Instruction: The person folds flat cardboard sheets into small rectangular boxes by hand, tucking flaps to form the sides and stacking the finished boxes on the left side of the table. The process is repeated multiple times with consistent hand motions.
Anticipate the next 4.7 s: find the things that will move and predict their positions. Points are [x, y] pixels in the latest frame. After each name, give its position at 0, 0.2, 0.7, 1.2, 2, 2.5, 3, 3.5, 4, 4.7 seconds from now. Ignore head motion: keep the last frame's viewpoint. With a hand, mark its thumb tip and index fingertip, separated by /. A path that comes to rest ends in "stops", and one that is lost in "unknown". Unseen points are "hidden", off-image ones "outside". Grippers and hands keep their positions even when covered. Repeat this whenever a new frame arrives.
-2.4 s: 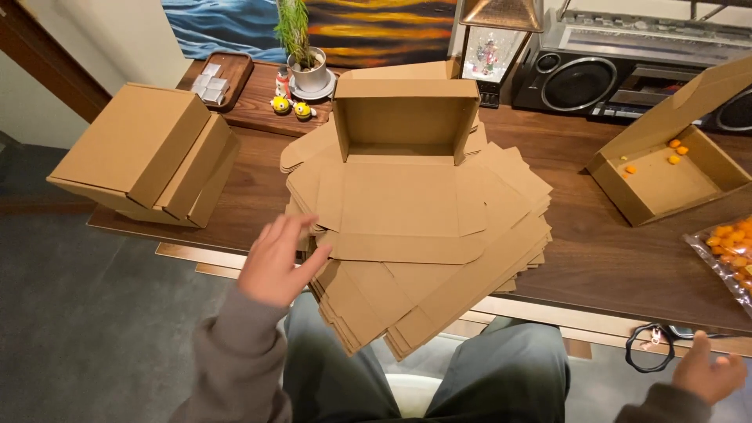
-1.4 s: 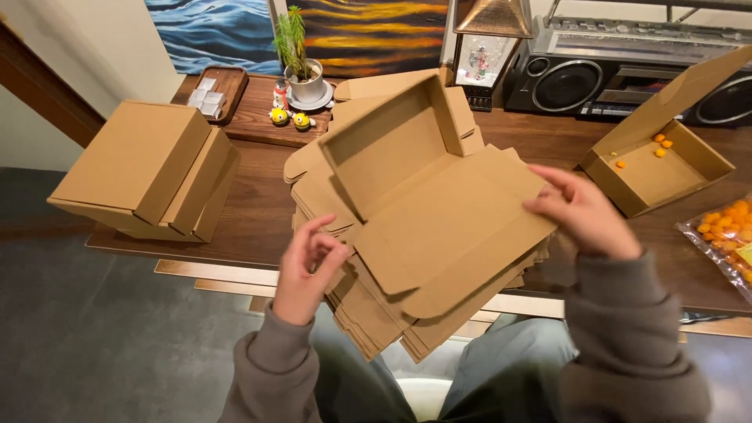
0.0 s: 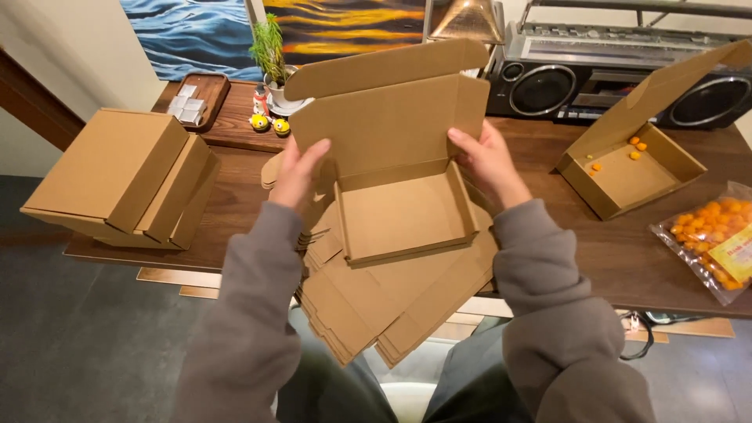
brown cardboard mailer box: [397, 170] [401, 163] [398, 165] [399, 177] [406, 218] [403, 221] [407, 218] [377, 202] [382, 205] [390, 204]
left hand: [331, 145]/[314, 123] [334, 137]/[332, 123] [325, 143]/[330, 117] [328, 158]/[341, 146] [333, 217]/[346, 200] [339, 242]/[350, 208] [333, 233]/[338, 193] [303, 204]/[308, 172] [322, 207]/[285, 171] [336, 210]/[309, 177]
right hand: [444, 130]/[450, 114] [451, 132]/[453, 117] [452, 132]/[445, 108] [453, 154]/[454, 122] [469, 194]/[451, 180] [479, 212]/[453, 194] [484, 221]/[463, 189] [458, 212]/[447, 184] [441, 199]/[487, 152] [445, 198]/[479, 156]

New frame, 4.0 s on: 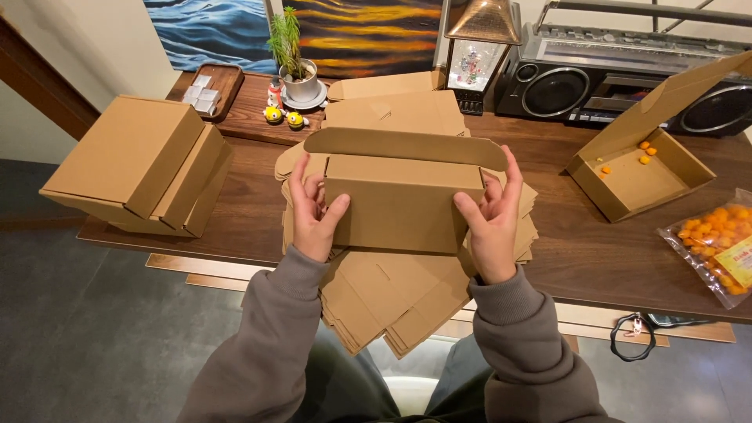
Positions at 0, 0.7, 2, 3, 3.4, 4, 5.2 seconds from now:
brown cardboard mailer box: [404, 197] [413, 197] [414, 205] [414, 259] [410, 261] [410, 240] [398, 227]
left hand: [341, 198]/[305, 161] [355, 202]/[330, 168] [362, 208]/[318, 150] [320, 305]/[346, 288] [365, 317]/[366, 301] [404, 284]/[410, 276] [376, 265]/[382, 260]
right hand: [461, 193]/[509, 149] [466, 193]/[502, 152] [502, 185]/[505, 153] [500, 302]/[491, 289] [488, 302]/[478, 294] [422, 284]/[414, 272] [428, 261]/[416, 254]

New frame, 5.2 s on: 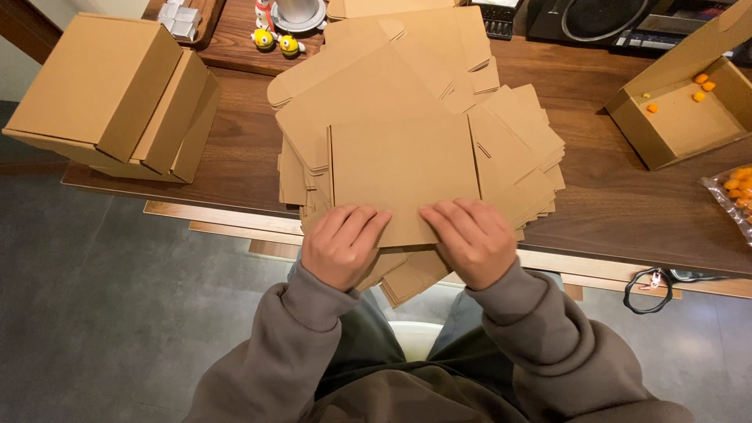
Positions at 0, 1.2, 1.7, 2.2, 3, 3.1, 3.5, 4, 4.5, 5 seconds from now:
brown cardboard mailer box: [404, 179] [410, 180] [408, 179] [406, 172] [427, 157] stops
left hand: [379, 221]/[385, 216] [324, 220]/[334, 221] [327, 219]/[334, 223] [324, 213]/[336, 209] [318, 137]/[316, 115] [311, 136]/[315, 111] [360, 170]/[314, 107] [364, 165]/[317, 109] [363, 166]/[318, 111] [365, 167]/[321, 114]
right hand: [438, 219]/[424, 209] [519, 214]/[498, 213] [505, 218]/[492, 212] [498, 214]/[490, 206] [550, 143]/[545, 113] [543, 144]/[539, 114] [538, 139]/[534, 105] [542, 138]/[528, 108] [536, 138]/[531, 109] [531, 134]/[526, 107]

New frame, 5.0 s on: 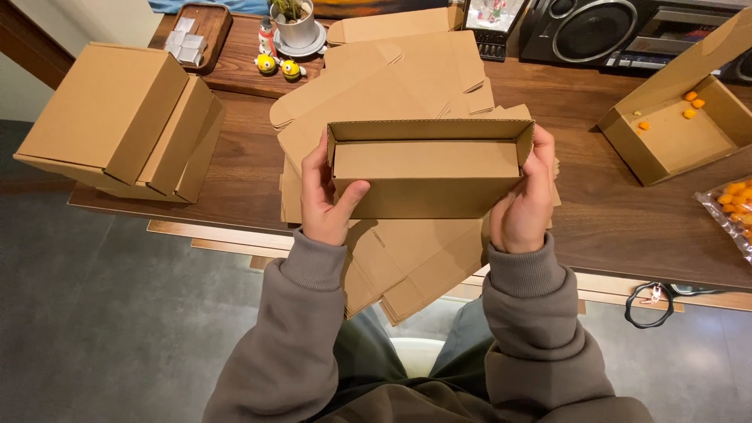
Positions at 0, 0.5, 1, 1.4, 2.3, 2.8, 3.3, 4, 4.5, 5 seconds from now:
brown cardboard mailer box: [427, 170] [428, 172] [427, 170] [427, 157] [422, 156] [423, 164] [415, 162] [423, 165] stops
left hand: [368, 183]/[325, 133] [366, 186]/[326, 140] [363, 182]/[324, 135] [360, 150]/[326, 107] [370, 153]/[326, 90] [374, 173]/[351, 116] [390, 165]/[383, 139] [389, 171]/[374, 144] [372, 170]/[332, 114] [362, 166]/[338, 127]
right hand: [526, 150]/[522, 124] [529, 150]/[523, 131] [532, 151]/[525, 120] [496, 142]/[521, 96] [477, 146]/[538, 94] [389, 177]/[407, 135] [398, 174]/[401, 134] [478, 171]/[482, 150] [498, 151]/[514, 100] [503, 147]/[512, 115]

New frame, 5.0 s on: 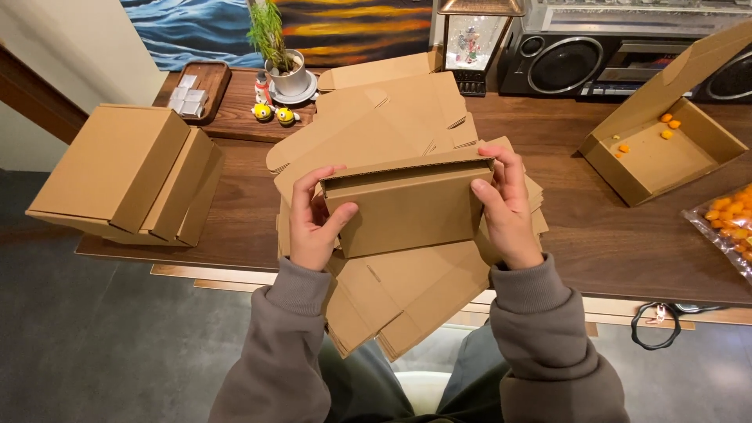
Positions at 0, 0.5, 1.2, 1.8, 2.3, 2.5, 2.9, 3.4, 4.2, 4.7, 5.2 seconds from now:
brown cardboard mailer box: [409, 207] [414, 207] [407, 204] [425, 265] [376, 236] [286, 214] [46, 149] [72, 148] [86, 149] stops
left hand: [351, 206]/[326, 171] [350, 206]/[329, 179] [343, 206]/[329, 189] [359, 301]/[342, 284] [338, 319]/[323, 310] [263, 304]/[236, 304] [72, 209]/[36, 204] [95, 195]/[62, 190] [407, 350]/[372, 286] [361, 326]/[329, 279] [350, 317]/[308, 273]
right hand: [484, 180]/[490, 150] [483, 180]/[489, 157] [481, 180]/[488, 167] [505, 270]/[512, 259] [457, 255]/[480, 221] [431, 250]/[436, 214] [397, 270]/[396, 242] [395, 269]/[394, 244] [495, 252]/[508, 225] [505, 245]/[528, 221] [510, 251]/[523, 225]

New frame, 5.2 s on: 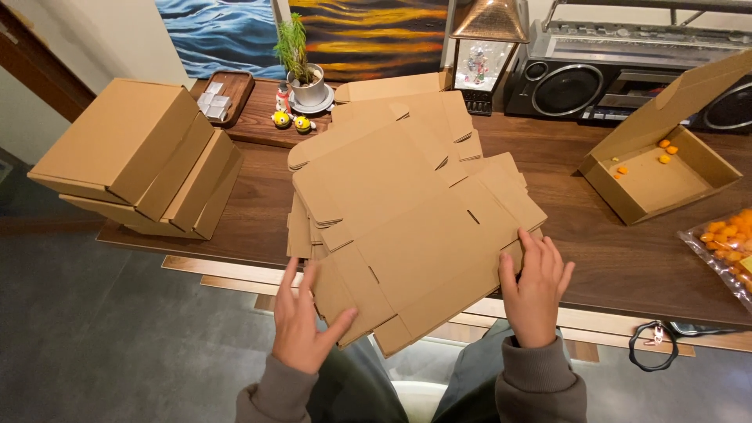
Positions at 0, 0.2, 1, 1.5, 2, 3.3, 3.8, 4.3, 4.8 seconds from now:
stack of flat cardboard sheets: [409, 211] [410, 212] [417, 193] [413, 185] stops
left hand: [351, 311]/[313, 266] [349, 321]/[337, 303] [328, 253]/[294, 225] [420, 239]/[398, 190] [398, 241]/[367, 195] [386, 247]/[357, 199] [410, 135]/[387, 94] [377, 144]/[355, 121] [381, 146]/[348, 113]
right hand: [507, 257]/[520, 233] [505, 260]/[519, 238] [479, 269]/[498, 242] [459, 229]/[479, 199] [461, 230]/[489, 199] [459, 237]/[474, 206] [433, 126]/[435, 105] [448, 131]/[456, 106] [443, 131]/[456, 109]

